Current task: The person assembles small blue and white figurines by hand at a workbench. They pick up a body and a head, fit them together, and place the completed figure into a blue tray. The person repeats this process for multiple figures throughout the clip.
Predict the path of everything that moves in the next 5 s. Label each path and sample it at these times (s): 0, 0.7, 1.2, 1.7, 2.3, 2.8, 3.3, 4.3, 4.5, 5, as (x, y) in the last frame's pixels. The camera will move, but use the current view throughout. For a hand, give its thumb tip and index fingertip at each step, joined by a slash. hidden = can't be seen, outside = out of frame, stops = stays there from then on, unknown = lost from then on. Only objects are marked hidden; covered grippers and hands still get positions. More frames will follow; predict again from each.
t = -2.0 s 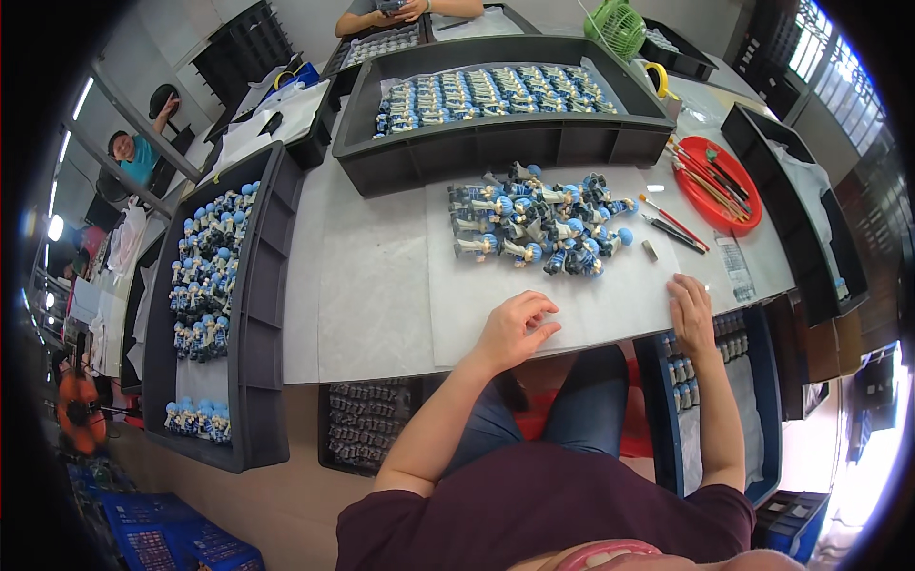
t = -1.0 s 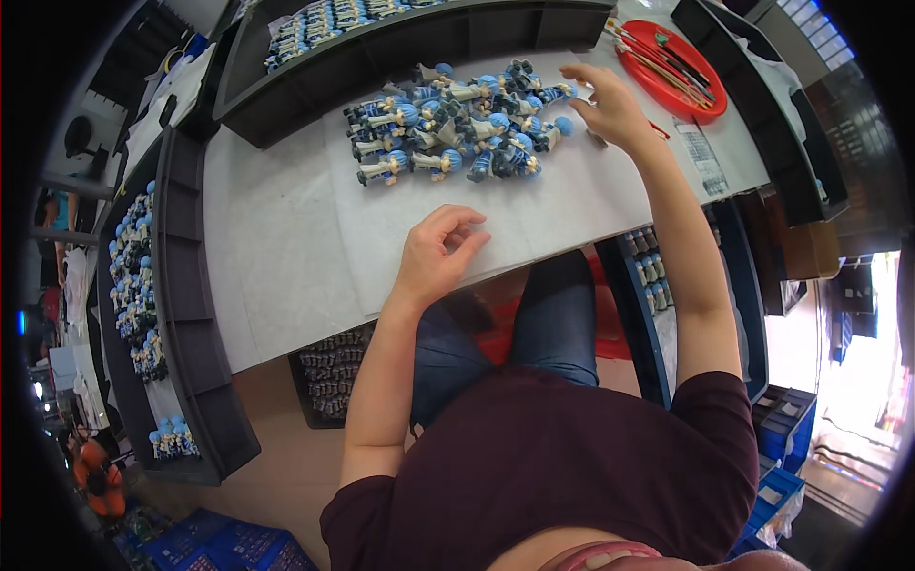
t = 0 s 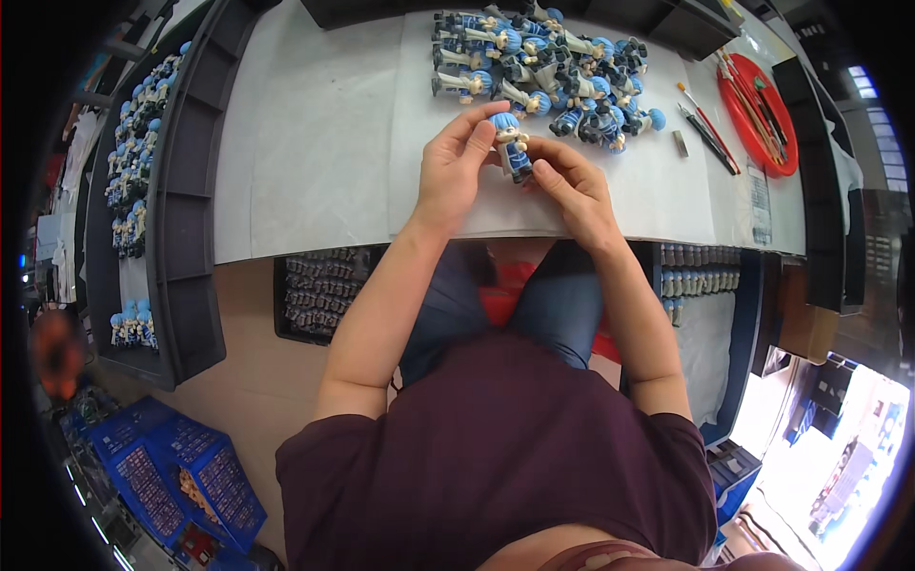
blue-haired figurine: (510, 146) (516, 148) (517, 147) (517, 149) (685, 217) (677, 307) (688, 310) stops
blue-haired figurine: (645, 121) (645, 121) (645, 121) (645, 121) (645, 121) (645, 121) (642, 120) (512, 143) (509, 146) (520, 149)
left hand: (486, 121)/(503, 105) (488, 123)/(505, 109) (501, 137)/(501, 104) (499, 140)/(501, 106) (471, 137)/(480, 115) (475, 138)/(481, 118) (641, 150)/(654, 135) (496, 120)/(514, 104) (489, 115)/(508, 105) (495, 121)/(512, 111)
right hand: (538, 159)/(519, 139) (520, 183)/(531, 133) (541, 179)/(550, 126) (539, 179)/(545, 130) (691, 245)/(706, 236) (681, 316)/(687, 313) (703, 304)/(709, 300) (531, 166)/(525, 149) (533, 170)/(526, 153) (527, 180)/(532, 142)

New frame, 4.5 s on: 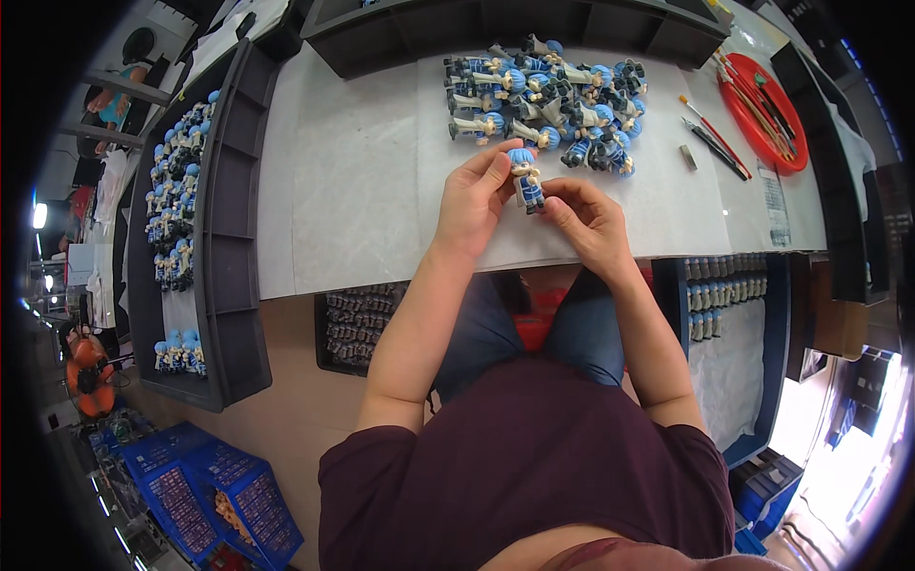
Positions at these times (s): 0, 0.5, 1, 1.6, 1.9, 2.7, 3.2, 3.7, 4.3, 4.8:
blue-haired figurine: (526, 180) (536, 182) (536, 178) (536, 177) (536, 178) (538, 182) (549, 184) (543, 185) (540, 193) (527, 179)
left hand: (503, 155)/(520, 142) (509, 159)/(524, 148) (517, 163)/(522, 146) (517, 169)/(520, 145) (514, 171)/(519, 141) (521, 182)/(524, 147) (531, 189)/(538, 160) (526, 185)/(533, 151) (528, 195)/(534, 151) (509, 184)/(511, 157)
right hand: (549, 202)/(542, 185) (544, 212)/(546, 175) (547, 212)/(559, 169) (548, 210)/(562, 164) (547, 213)/(561, 164) (554, 210)/(566, 168) (551, 200)/(573, 165) (549, 206)/(575, 162) (554, 207)/(574, 166) (550, 209)/(570, 187)

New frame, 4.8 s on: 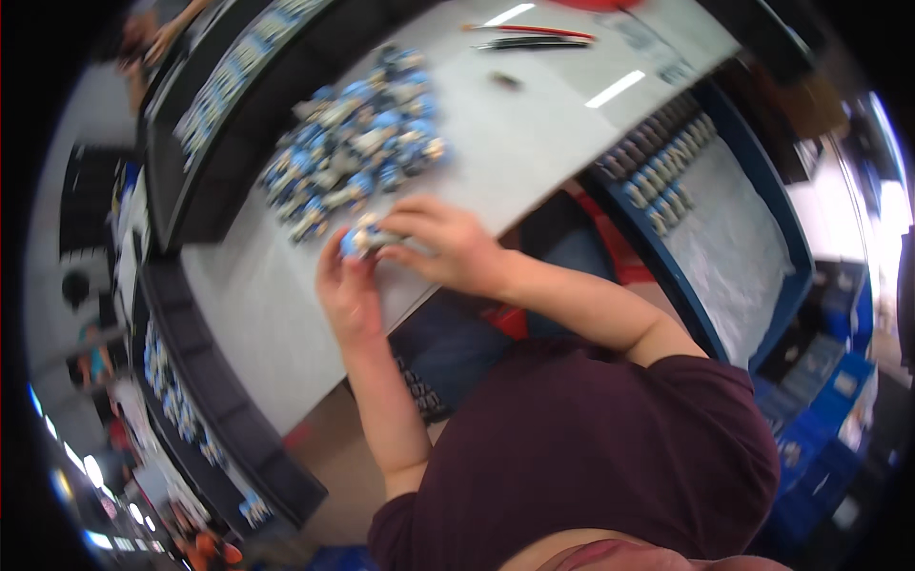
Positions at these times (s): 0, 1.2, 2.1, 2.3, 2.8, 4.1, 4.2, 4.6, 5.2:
blue-haired figurine: (366, 238) (690, 188) stops
blue-haired figurine: hidden (415, 118) (410, 181) (392, 225) (388, 232) (422, 222) stops
small gray sanding block: (505, 81) (505, 81) (505, 81) (505, 81) (505, 81) (505, 80) (489, 116) (445, 208) (438, 217)
left hand: (353, 258)/(346, 229) (431, 132)/(425, 105) (367, 203)/(375, 177) (379, 244)/(374, 212) (364, 236)/(362, 207) (427, 243)/(408, 214) (426, 245)/(407, 218) (435, 250)/(411, 227) (435, 252)/(413, 230)
right hand: (398, 250)/(392, 224) (705, 167)/(713, 165) (506, 209)/(501, 173) (401, 212)/(386, 185) (397, 222)/(382, 203) (502, 89)/(498, 65) (488, 124)/(481, 101) (460, 216)/(442, 197) (447, 227)/(442, 208)

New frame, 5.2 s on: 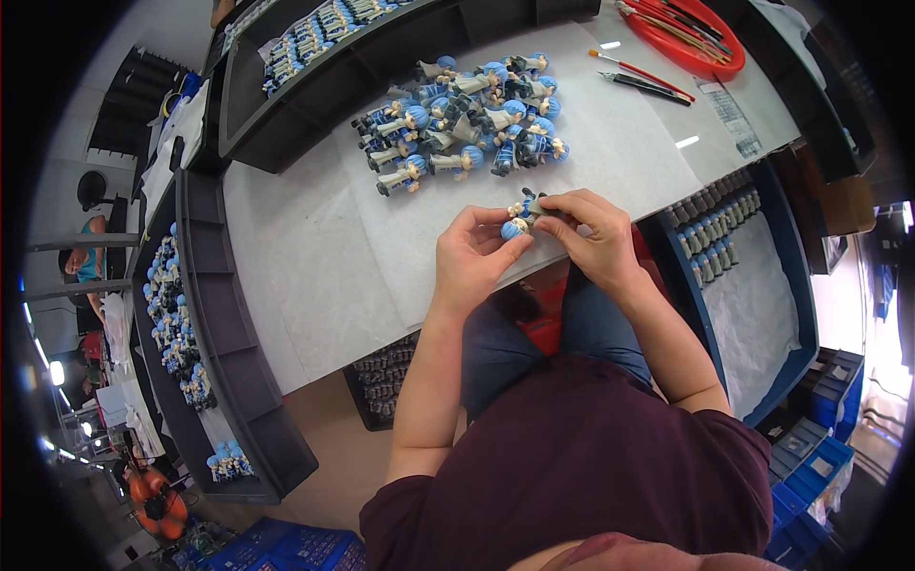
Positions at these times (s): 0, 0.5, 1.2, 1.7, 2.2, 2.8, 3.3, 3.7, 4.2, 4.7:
small gray sanding block: (539, 210) (539, 210) (538, 208) (541, 203) (537, 213) (540, 208) (538, 208) (540, 210) (578, 205) (538, 215)
right hand: (545, 222)/(547, 203) (546, 210)/(543, 195) (545, 207)/(562, 191) (543, 208)/(561, 195) (544, 210)/(562, 197) (544, 205)/(563, 190) (546, 209)/(563, 202) (547, 208)/(564, 200) (581, 196)/(610, 189) (540, 213)/(557, 203)

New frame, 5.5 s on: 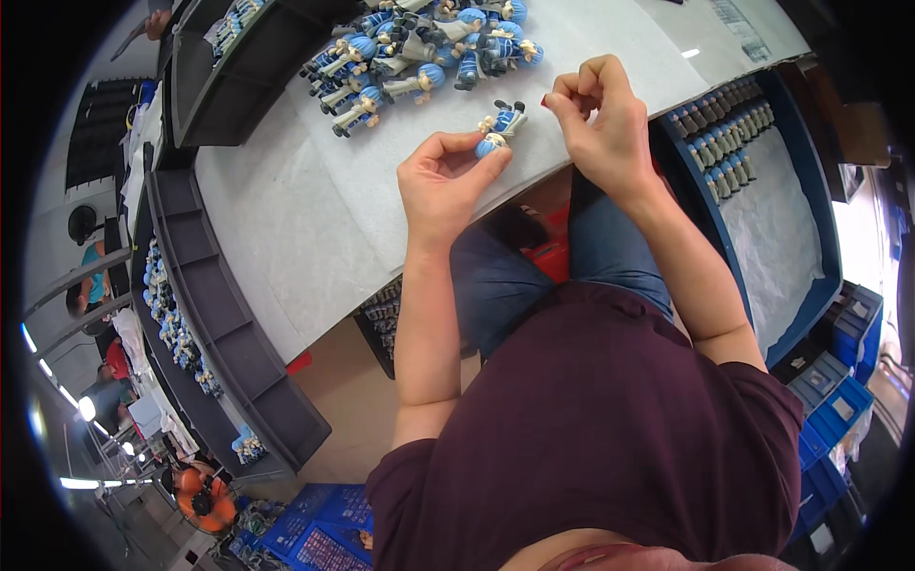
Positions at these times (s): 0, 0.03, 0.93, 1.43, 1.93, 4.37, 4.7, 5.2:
blue-haired figurine: (499, 130) (500, 130) (476, 134) (467, 139) (438, 138) (474, 149) (461, 162) (482, 149)
small gray sanding block: (546, 101) (543, 106) (615, 3) (619, 18) stops
left hand: (504, 154)/(487, 136) (503, 154)/(486, 136) (464, 141)/(457, 115) (449, 134)/(452, 104) (433, 126)/(434, 98) (410, 92)/(406, 61) (462, 112)/(462, 92) (159, 321)/(133, 324)
right hand: (550, 98)/(573, 88) (552, 99)/(576, 90) outside (559, 63)/(561, 42) (493, 144)/(481, 103) (461, 111)/(458, 44) (492, 134)/(486, 98) (501, 109)/(495, 85)

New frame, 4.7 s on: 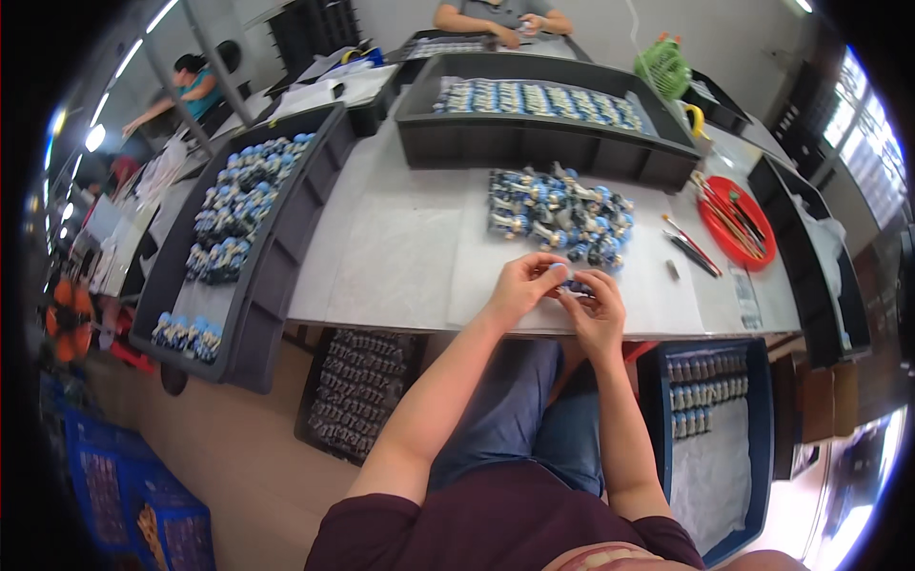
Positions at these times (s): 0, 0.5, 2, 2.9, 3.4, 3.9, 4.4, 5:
blue-haired figurine: (569, 280) (570, 289) (752, 451) (726, 420) (720, 417) (720, 417) (720, 417) hidden
blue-haired figurine: hidden hidden hidden hidden hidden (606, 246) (569, 277) (544, 275)
left hand: (561, 271)/(566, 261) (350, 168)/(309, 144) (729, 365)/(718, 366) (497, 273)/(497, 256) (507, 285)/(511, 269) (555, 292)/(563, 276) (547, 280)/(553, 260) (531, 259)/(538, 245)
right hand: (565, 296)/(578, 273) (575, 288)/(581, 272) (746, 475)/(743, 469) (717, 425)/(713, 424) (724, 426)/(729, 429) (610, 271)/(606, 243) (589, 274)/(596, 268) (571, 281)/(564, 279)

